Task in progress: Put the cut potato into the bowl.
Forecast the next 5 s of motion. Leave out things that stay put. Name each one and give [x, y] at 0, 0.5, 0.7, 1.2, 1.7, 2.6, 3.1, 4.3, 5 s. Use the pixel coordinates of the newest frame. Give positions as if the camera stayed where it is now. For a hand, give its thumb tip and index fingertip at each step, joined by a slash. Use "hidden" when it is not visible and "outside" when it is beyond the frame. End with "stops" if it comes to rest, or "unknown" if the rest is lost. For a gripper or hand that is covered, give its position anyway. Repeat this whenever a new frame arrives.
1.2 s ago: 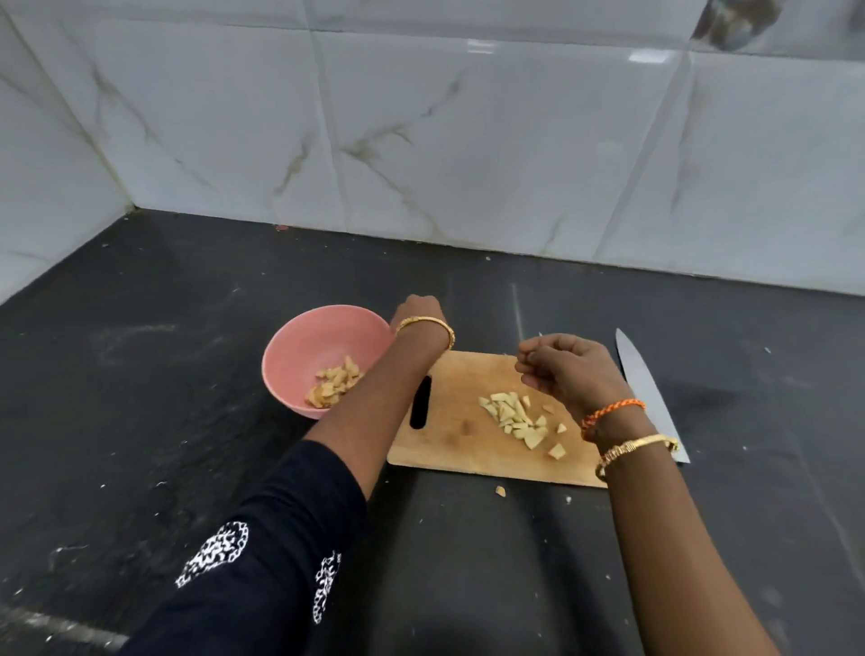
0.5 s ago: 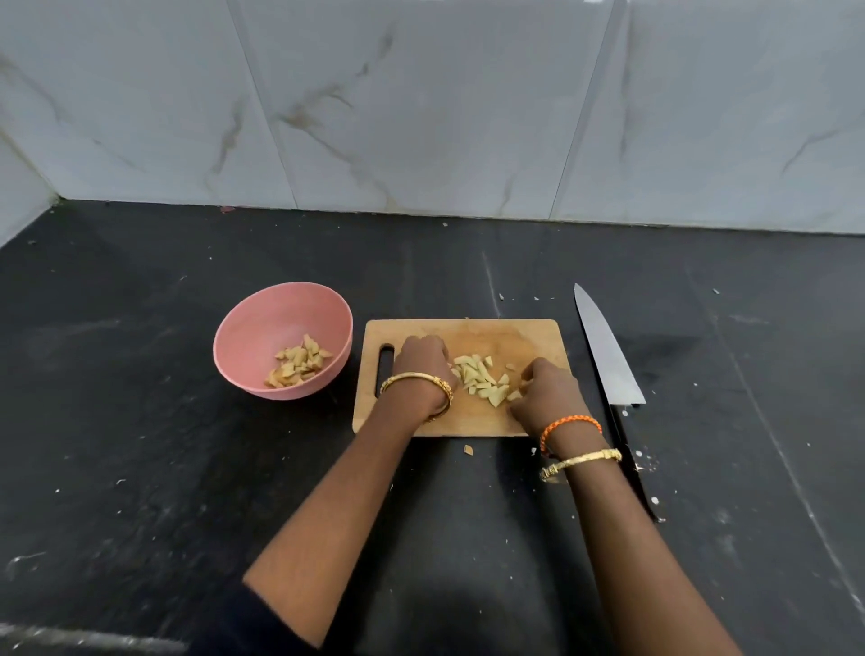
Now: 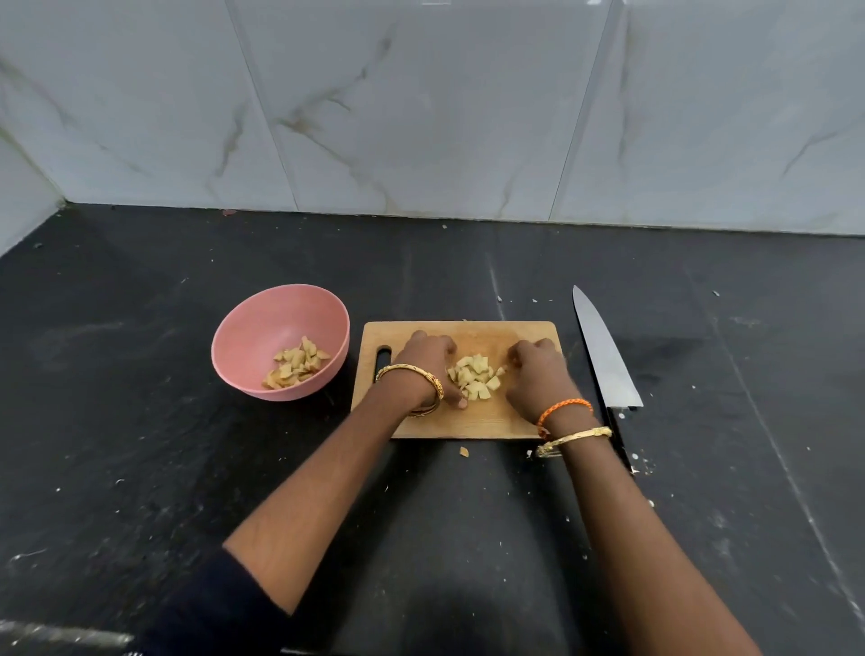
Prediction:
pile of chopped potato pieces: [476, 376] [479, 376] [478, 373] [477, 368] [478, 360] [285, 359] stops
left hand: [469, 407]/[453, 349] [475, 399]/[466, 353] [477, 394]/[468, 355] [471, 390]/[473, 357] [470, 385]/[467, 361] [276, 339]/[287, 322] [275, 303]/[279, 275] [460, 382]/[464, 376] [452, 398]/[455, 383]
right hand: [517, 378]/[511, 355] [472, 411]/[478, 352] [475, 396]/[473, 349] [469, 391]/[471, 351] [468, 386]/[467, 355] [292, 331]/[291, 312] [295, 282]/[288, 282] [471, 391]/[468, 368] [459, 389]/[468, 378]

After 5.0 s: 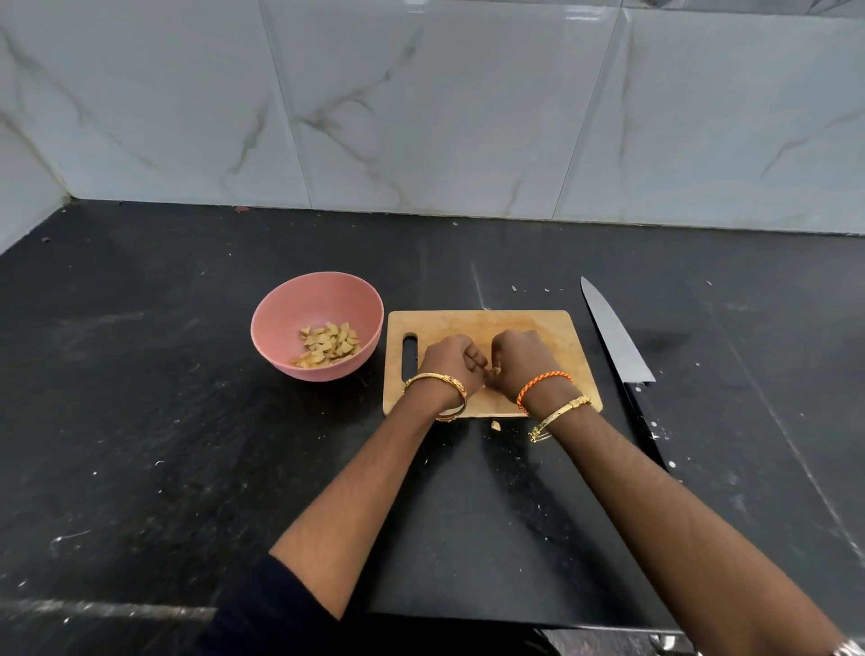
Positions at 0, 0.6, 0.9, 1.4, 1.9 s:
few small potato bits: [495, 363] [492, 361] [434, 281] hidden hidden
left hand: [480, 377]/[483, 363] [485, 363]/[483, 350] [426, 290]/[426, 280] [312, 303]/[297, 281] [458, 375]/[462, 366]
right hand: [486, 369]/[493, 359] [491, 363]/[498, 356] [445, 286]/[446, 279] [332, 286]/[331, 280] [495, 387]/[501, 382]

